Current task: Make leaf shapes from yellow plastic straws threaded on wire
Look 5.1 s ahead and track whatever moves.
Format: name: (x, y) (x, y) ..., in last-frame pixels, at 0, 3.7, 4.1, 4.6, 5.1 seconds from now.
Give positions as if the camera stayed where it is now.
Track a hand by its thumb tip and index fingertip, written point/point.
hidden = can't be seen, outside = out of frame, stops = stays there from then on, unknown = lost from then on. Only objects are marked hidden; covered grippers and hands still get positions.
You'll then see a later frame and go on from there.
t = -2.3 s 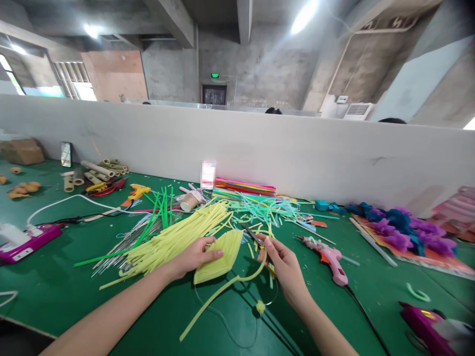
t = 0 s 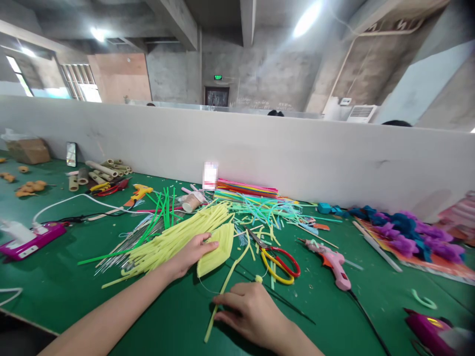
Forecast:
yellow straw leaf on wire stem: (217, 250) hidden (215, 247) (214, 238) (220, 250)
single yellow straw: (231, 272) (229, 276) (228, 275) (226, 262) (229, 280)
right hand: (219, 317)/(215, 306) (237, 281)/(227, 274) (258, 256)/(255, 249) (250, 259)/(242, 262) (234, 279)/(233, 292)

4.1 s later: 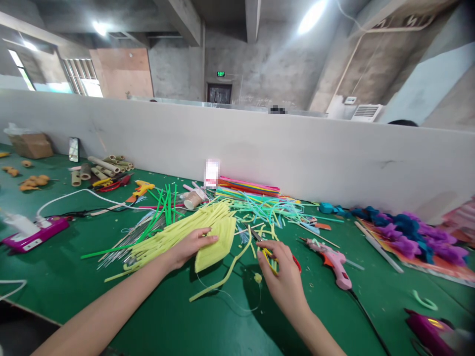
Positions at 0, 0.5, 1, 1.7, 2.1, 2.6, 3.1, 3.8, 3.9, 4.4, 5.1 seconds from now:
yellow straw leaf on wire stem: (217, 244) (216, 235) (222, 247) (232, 250) (236, 249) (236, 250) (236, 248) (234, 253) (234, 256) (223, 265) (221, 274)
single yellow straw: (229, 272) (228, 259) (231, 277) (231, 275) (232, 270) (233, 269) (235, 266) (229, 276) (225, 282) (224, 291) (227, 301)
left hand: (218, 237)/(216, 231) (215, 228)/(218, 234) (224, 241)/(225, 246) (229, 267)/(230, 243) (231, 264)/(228, 256) (231, 271)/(229, 272) (230, 269)/(227, 269) (235, 281)/(233, 237) (234, 282)/(232, 243) (231, 282)/(234, 257) (232, 293)/(239, 265)
right hand: (260, 254)/(257, 247) (252, 257)/(244, 259) (236, 276)/(235, 289) (237, 273)/(235, 279) (239, 265)/(238, 276) (239, 263)/(241, 271) (239, 262)/(239, 267) (237, 269)/(234, 265) (235, 273)/(232, 265) (235, 276)/(235, 271) (252, 251)/(246, 257)

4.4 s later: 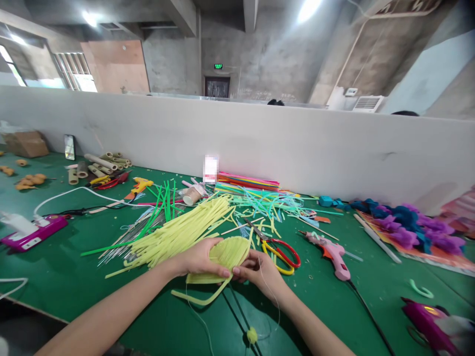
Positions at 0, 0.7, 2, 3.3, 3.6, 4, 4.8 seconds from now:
yellow straw leaf on wire stem: (223, 260) (220, 269) (218, 284) (215, 290) (214, 290) (214, 292) (213, 298)
single yellow straw: (223, 285) (227, 294) (230, 303) (230, 309) (228, 309) (228, 311) (228, 315)
left hand: (231, 277)/(233, 251) (232, 287)/(239, 259) (237, 293)/(244, 271) (236, 298)/(243, 280) (235, 299)/(244, 280) (236, 294)/(242, 279) (240, 261)/(237, 267)
right hand: (234, 270)/(235, 265) (251, 245)/(246, 252) (243, 276)/(240, 272) (246, 267)/(243, 263) (245, 263)/(244, 258) (247, 258)/(246, 254) (240, 259)/(244, 261)

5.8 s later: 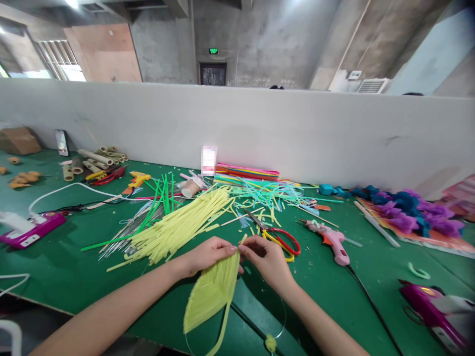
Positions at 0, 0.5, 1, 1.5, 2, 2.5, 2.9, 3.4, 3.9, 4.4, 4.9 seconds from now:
yellow straw leaf on wire stem: (214, 288) (213, 288) (211, 286) (211, 285) (212, 286) (214, 275) (226, 240) (221, 225) (220, 245) (220, 241) (219, 238)
single yellow straw: (229, 305) (228, 305) (225, 301) (226, 300) (227, 301) (227, 294) (234, 259) (246, 218) (241, 247) (237, 244) (235, 244)
left hand: (238, 248)/(241, 260) (238, 248)/(240, 260) (238, 245)/(238, 256) (237, 244)/(238, 255) (237, 245)/(226, 260) (235, 240)/(230, 251) (224, 229)/(225, 231) (223, 231)/(225, 216) (230, 243)/(234, 237) (231, 236)/(232, 234) (229, 233)/(231, 232)
right hand: (242, 247)/(240, 250) (241, 246)/(240, 249) (243, 253)/(234, 251) (245, 241)/(240, 242) (238, 248)/(237, 257) (242, 242)/(241, 248) (266, 223)/(259, 227) (260, 225)/(249, 228) (243, 248)/(239, 252) (236, 251)/(237, 253) (235, 254)/(234, 255)

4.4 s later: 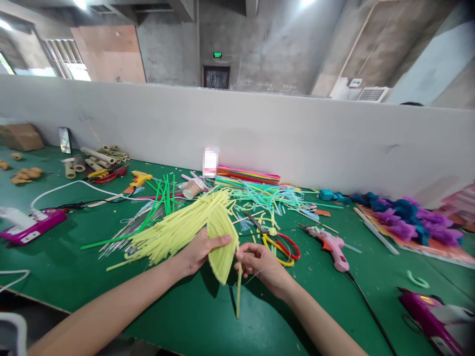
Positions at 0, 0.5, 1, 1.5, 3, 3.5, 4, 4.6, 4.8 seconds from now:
yellow straw leaf on wire stem: (221, 243) (220, 240) (220, 240) (218, 235) (209, 226) stops
single yellow straw: (238, 247) (236, 247) (235, 247) (231, 240) (229, 230) stops
left hand: (232, 238)/(233, 236) (231, 236)/(232, 234) (231, 234)/(232, 233) (228, 230)/(229, 229) (219, 223)/(219, 216) (220, 223)/(220, 218) (221, 224)/(221, 219) (223, 227)/(221, 221) (224, 230)/(222, 223)
right hand: (237, 254)/(238, 256) (236, 257)/(235, 257) (233, 259)/(235, 260) (228, 270)/(229, 266) (240, 254)/(240, 252) (226, 265)/(230, 262) (224, 263)/(229, 266) (227, 260)/(229, 266) (230, 256)/(228, 264)

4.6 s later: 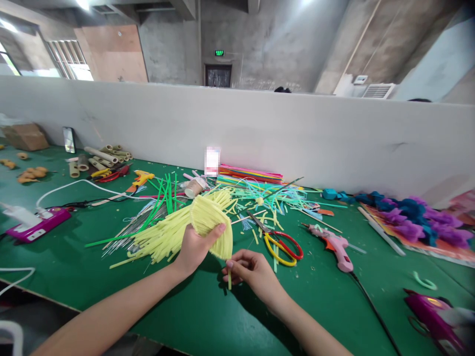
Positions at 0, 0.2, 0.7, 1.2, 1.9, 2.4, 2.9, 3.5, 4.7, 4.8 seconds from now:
yellow straw leaf on wire stem: (212, 226) (212, 228) (223, 257) (226, 256) (211, 277) (210, 279) (210, 280) (208, 279) (209, 287) (209, 287)
single yellow straw: (230, 230) (230, 231) (223, 266) (240, 272) (228, 286) (226, 292) (226, 289) (226, 288) (225, 301) (225, 301)
left hand: (225, 227)/(223, 220) (226, 230)/(224, 223) (235, 261)/(238, 243) (228, 232)/(234, 228) (238, 275)/(236, 261) (240, 267)/(237, 269) (239, 258)/(241, 261) (236, 276)/(240, 260) (237, 289)/(237, 274) (239, 283)/(237, 272)
right hand: (229, 260)/(230, 265) (232, 256)/(230, 263) (243, 246)/(239, 250) (259, 235)/(255, 233) (249, 251)/(241, 244) (246, 252)/(238, 249) (241, 267)/(237, 252) (243, 274)/(239, 267) (247, 256)/(246, 255) (248, 255)/(245, 254)

